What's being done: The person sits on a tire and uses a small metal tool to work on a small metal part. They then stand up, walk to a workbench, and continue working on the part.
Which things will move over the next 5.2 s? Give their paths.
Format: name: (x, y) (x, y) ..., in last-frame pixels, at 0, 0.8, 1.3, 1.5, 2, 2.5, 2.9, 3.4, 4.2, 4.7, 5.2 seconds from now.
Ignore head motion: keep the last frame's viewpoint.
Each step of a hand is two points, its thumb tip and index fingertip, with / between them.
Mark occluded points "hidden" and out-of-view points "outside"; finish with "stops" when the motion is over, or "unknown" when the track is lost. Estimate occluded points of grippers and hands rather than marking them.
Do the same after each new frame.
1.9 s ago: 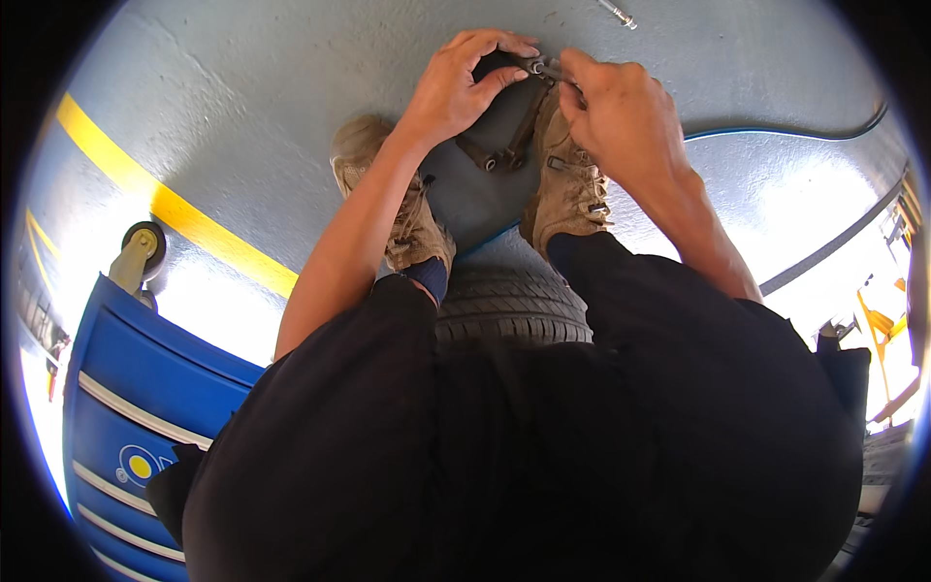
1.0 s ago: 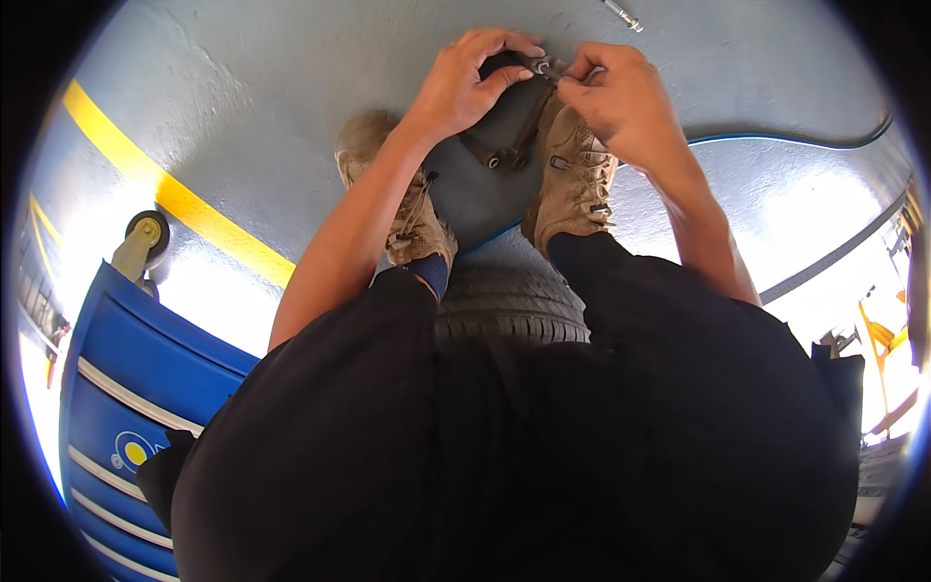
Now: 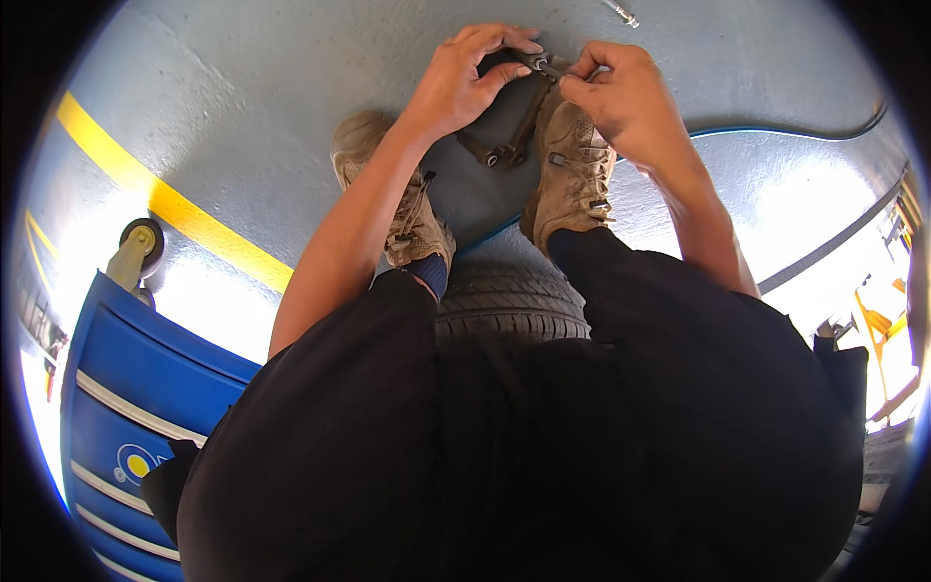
small steel guide pin: (554, 73) (552, 65) (572, 79) (566, 72) (555, 69) (558, 71) (556, 73) (552, 70) (559, 71) (554, 71) (563, 74)

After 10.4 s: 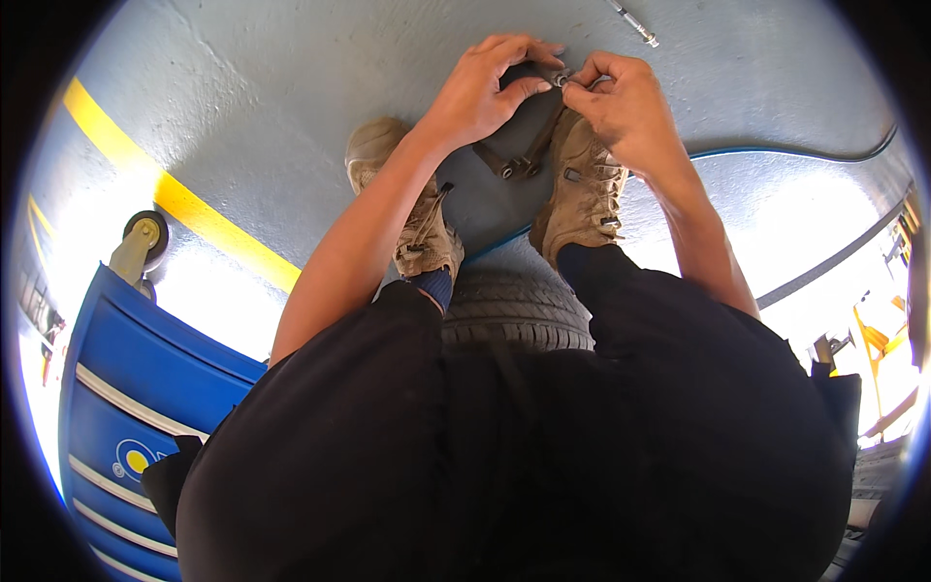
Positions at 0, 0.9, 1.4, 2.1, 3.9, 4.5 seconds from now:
small steel guide pin: (570, 84) (571, 88) (569, 87) (574, 92) stops

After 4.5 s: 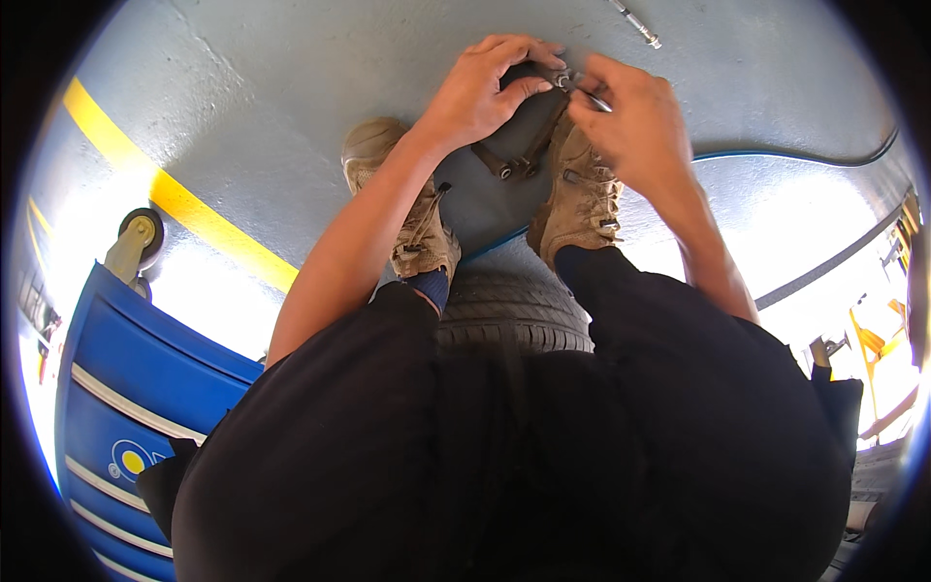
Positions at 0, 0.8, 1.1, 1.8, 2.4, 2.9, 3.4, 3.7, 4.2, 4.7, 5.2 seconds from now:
small steel guide pin: (588, 95) (586, 96) (589, 97) (576, 88) (579, 91) (571, 85) (574, 90) (576, 93) (571, 90) stops
right hand: (576, 94)/(586, 90) (583, 101)/(594, 99) (588, 104)/(600, 104) (579, 102)/(588, 105) (582, 101)/(591, 103) (573, 91)/(587, 100) (580, 102)/(590, 110) (578, 98)/(588, 107) stops

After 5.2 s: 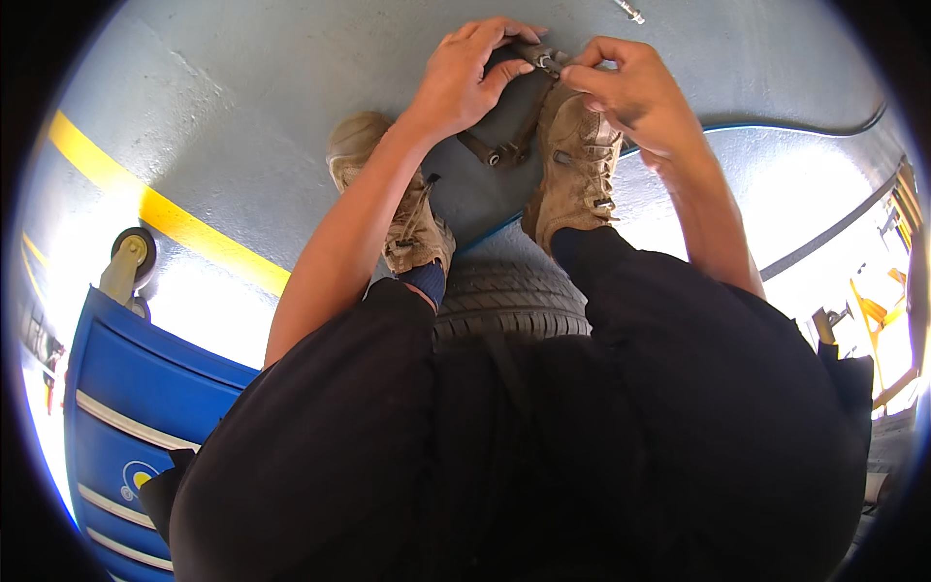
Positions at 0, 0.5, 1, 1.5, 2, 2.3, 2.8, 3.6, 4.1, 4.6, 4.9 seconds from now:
small steel guide pin: (557, 68) (579, 78) (570, 75) (573, 76) (575, 76) (574, 75) (572, 80) (574, 79) (578, 80) (574, 79) (571, 75)

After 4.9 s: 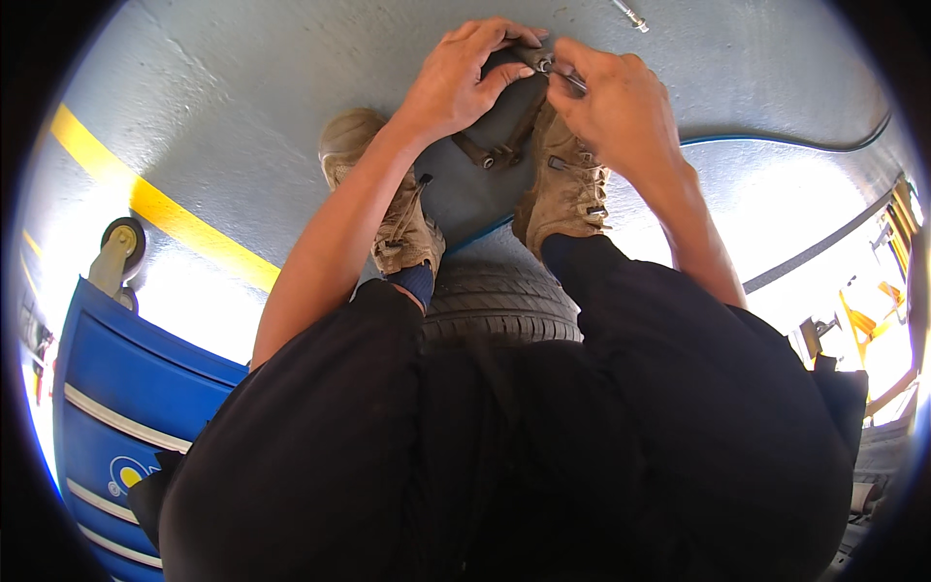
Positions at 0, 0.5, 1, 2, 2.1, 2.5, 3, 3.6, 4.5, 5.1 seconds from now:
small steel guide pin: (567, 79) (578, 86) (567, 78) (566, 83) (569, 85) (581, 85) (565, 81) (552, 69) (582, 92) (570, 81)
right hand: (561, 82)/(567, 75) (574, 89)/(580, 85) (560, 80)/(567, 71) (564, 88)/(566, 80) (570, 94)/(574, 88) (573, 88)/(583, 82) (555, 80)/(566, 77) (550, 80)/(563, 86) (602, 92)/(566, 81) (569, 76)/(561, 81)

